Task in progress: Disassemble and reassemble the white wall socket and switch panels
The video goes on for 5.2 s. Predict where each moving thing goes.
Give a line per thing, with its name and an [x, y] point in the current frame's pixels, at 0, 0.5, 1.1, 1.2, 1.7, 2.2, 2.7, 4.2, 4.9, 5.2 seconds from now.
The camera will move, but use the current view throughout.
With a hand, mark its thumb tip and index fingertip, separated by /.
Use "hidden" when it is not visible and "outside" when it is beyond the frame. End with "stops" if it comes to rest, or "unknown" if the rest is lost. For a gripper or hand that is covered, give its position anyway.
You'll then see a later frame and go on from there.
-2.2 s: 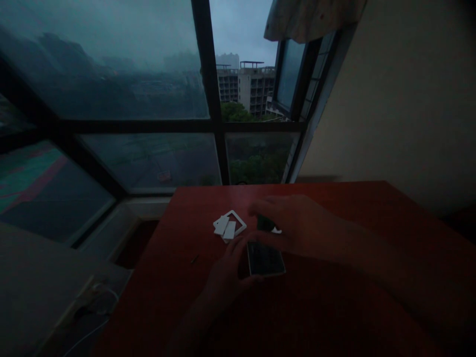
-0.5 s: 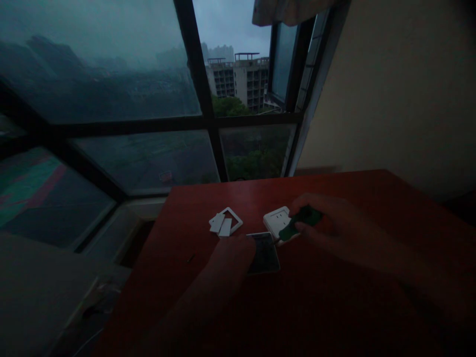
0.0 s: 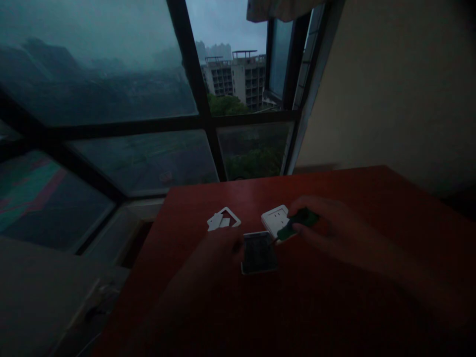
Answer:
green-handled screwdriver: [289, 229] [298, 235] [301, 236] [301, 236] [301, 236] [317, 237] [327, 245] [330, 250] [328, 253] [324, 250]
dark switch module: [259, 251] [259, 251] [259, 251] [259, 251] [259, 251] [259, 251] [261, 252] [268, 266] [216, 246] [214, 252]
left hand: [238, 247]/[239, 250] [190, 264]/[193, 261] [192, 261]/[192, 256] [193, 260]/[189, 250] [197, 259]/[198, 252] [211, 261]/[209, 247] [267, 276]/[262, 244] [271, 298]/[271, 244] [221, 256]/[217, 226] [218, 264]/[215, 234]
right hand: [299, 227]/[290, 221] [307, 231]/[300, 222] [310, 233]/[304, 225] [310, 233]/[304, 226] [311, 233]/[304, 226] [330, 228]/[327, 221] [343, 237]/[339, 232] [346, 242]/[345, 239] [343, 241]/[340, 241] [340, 240]/[337, 241]

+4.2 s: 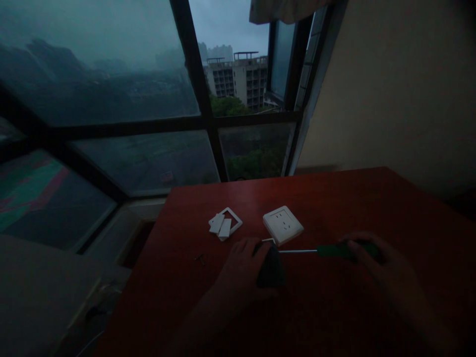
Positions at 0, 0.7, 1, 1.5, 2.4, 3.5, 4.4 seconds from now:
green-handled screwdriver: [332, 251] [329, 254] [326, 251] [301, 259] [303, 246] [297, 248] [246, 250]
dark switch module: [269, 267] [217, 246] [215, 253] [237, 274] [233, 271] [233, 271] [237, 274]
cream mounting back box: [266, 260] [266, 260] [266, 260] [266, 260] [186, 209] [175, 214] [175, 214]
white switch rocker: [216, 223] [216, 223] [216, 223] [216, 223] [216, 223] [217, 228] [227, 273]
left hand: [272, 299]/[272, 245] [222, 257]/[218, 227] [219, 265]/[216, 234] [240, 298]/[242, 248] [193, 217]/[181, 200] [214, 235]/[227, 216] [227, 288]/[233, 255]
right hand: [348, 243]/[346, 241] [345, 243]/[341, 243] [341, 241]/[338, 242] [308, 266]/[298, 253] [309, 251]/[302, 251] [303, 253]/[297, 251] [244, 261]/[246, 253]

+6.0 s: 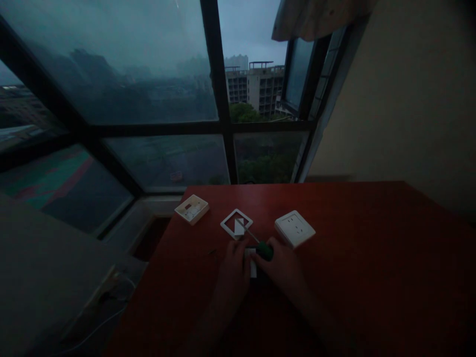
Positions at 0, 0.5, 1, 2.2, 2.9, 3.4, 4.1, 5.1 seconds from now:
green-handled screwdriver: [260, 246] [265, 242] [271, 239] [273, 241] [270, 249] [269, 242] [268, 246] [272, 243]
white switch rocker: [239, 227] [239, 227] [239, 225] [263, 261] [263, 263] [265, 265] [264, 266] [261, 262]
left hand: [247, 256]/[252, 243] [242, 248]/[248, 239] [240, 236]/[245, 219] [266, 279]/[268, 244] [258, 269]/[263, 247] [260, 267]/[265, 247] [256, 253]/[264, 246] [242, 232]/[238, 208]
right hand: [255, 253]/[265, 253] [262, 245]/[268, 252] [267, 244]/[270, 251] [269, 246]/[271, 253] [268, 261]/[270, 259] [266, 248]/[269, 254] [266, 251]/[267, 255] [269, 249]/[271, 255]

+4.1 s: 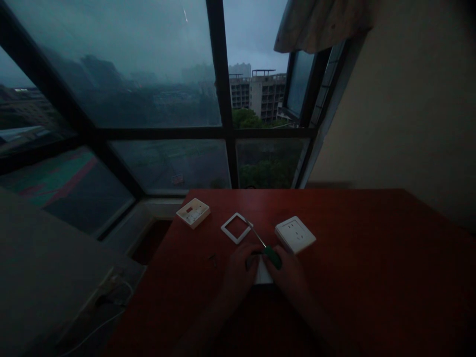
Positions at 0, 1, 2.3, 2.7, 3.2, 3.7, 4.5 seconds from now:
green-handled screwdriver: [269, 251] [272, 248] [267, 255] [272, 255] [278, 251] stops
white switch rocker: hidden [249, 267] [253, 270] [254, 272] [251, 268] [252, 267] [179, 246]
white switch rocker: [264, 272] [261, 268] [263, 268] [263, 270] [260, 266] [261, 264] [188, 241]
white square switch frame: [237, 228] [239, 224] [259, 267] [260, 269] [257, 266] [257, 264] [185, 243]
left hand: [256, 259]/[264, 251] [243, 236]/[239, 212] [255, 288]/[266, 252] [256, 292]/[266, 252] [253, 291]/[262, 249] [252, 288]/[260, 247] [188, 249]/[181, 226]
right hand: [266, 257]/[267, 260] [269, 254]/[271, 260] [261, 276]/[268, 264] [266, 268]/[270, 263] [274, 257]/[277, 263] stops

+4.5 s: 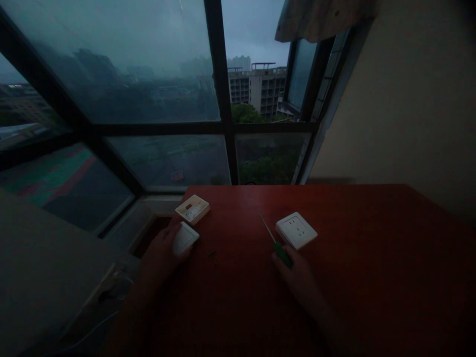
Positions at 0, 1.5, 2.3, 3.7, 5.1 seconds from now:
green-handled screwdriver: [277, 247] [292, 240] [326, 311] [313, 304] [320, 298]
white wall socket: [297, 230] [276, 244] [272, 248] [269, 243] [265, 245]
white square socket frame: [297, 229] [276, 243] [274, 247] [270, 242] [235, 212]
left hand: [188, 246]/[181, 223] [278, 265]/[273, 230] [281, 267]/[272, 229] [279, 262]/[271, 227] [241, 221]/[235, 203]
right hand: [275, 254]/[276, 259] [292, 246]/[290, 241] [333, 333]/[322, 311] [312, 312]/[306, 299] [324, 310]/[317, 296]

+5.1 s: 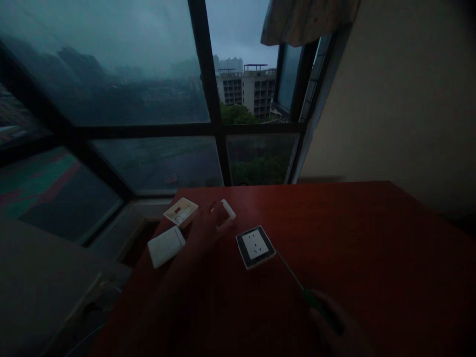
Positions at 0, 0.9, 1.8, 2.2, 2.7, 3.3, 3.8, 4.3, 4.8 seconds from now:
green-handled screwdriver: [309, 296] [309, 266] [286, 230] [285, 229] [284, 229] [278, 231] [270, 219] stops
left hand: [231, 223]/[225, 205] [260, 271]/[258, 231] stops
right hand: [313, 307]/[307, 294] [320, 277]/[308, 269] [282, 222]/[282, 221] [284, 215]/[285, 221] [283, 214]/[285, 219] [269, 207]/[286, 214] [265, 228]/[248, 214] [272, 218]/[257, 205] [267, 218]/[252, 204]

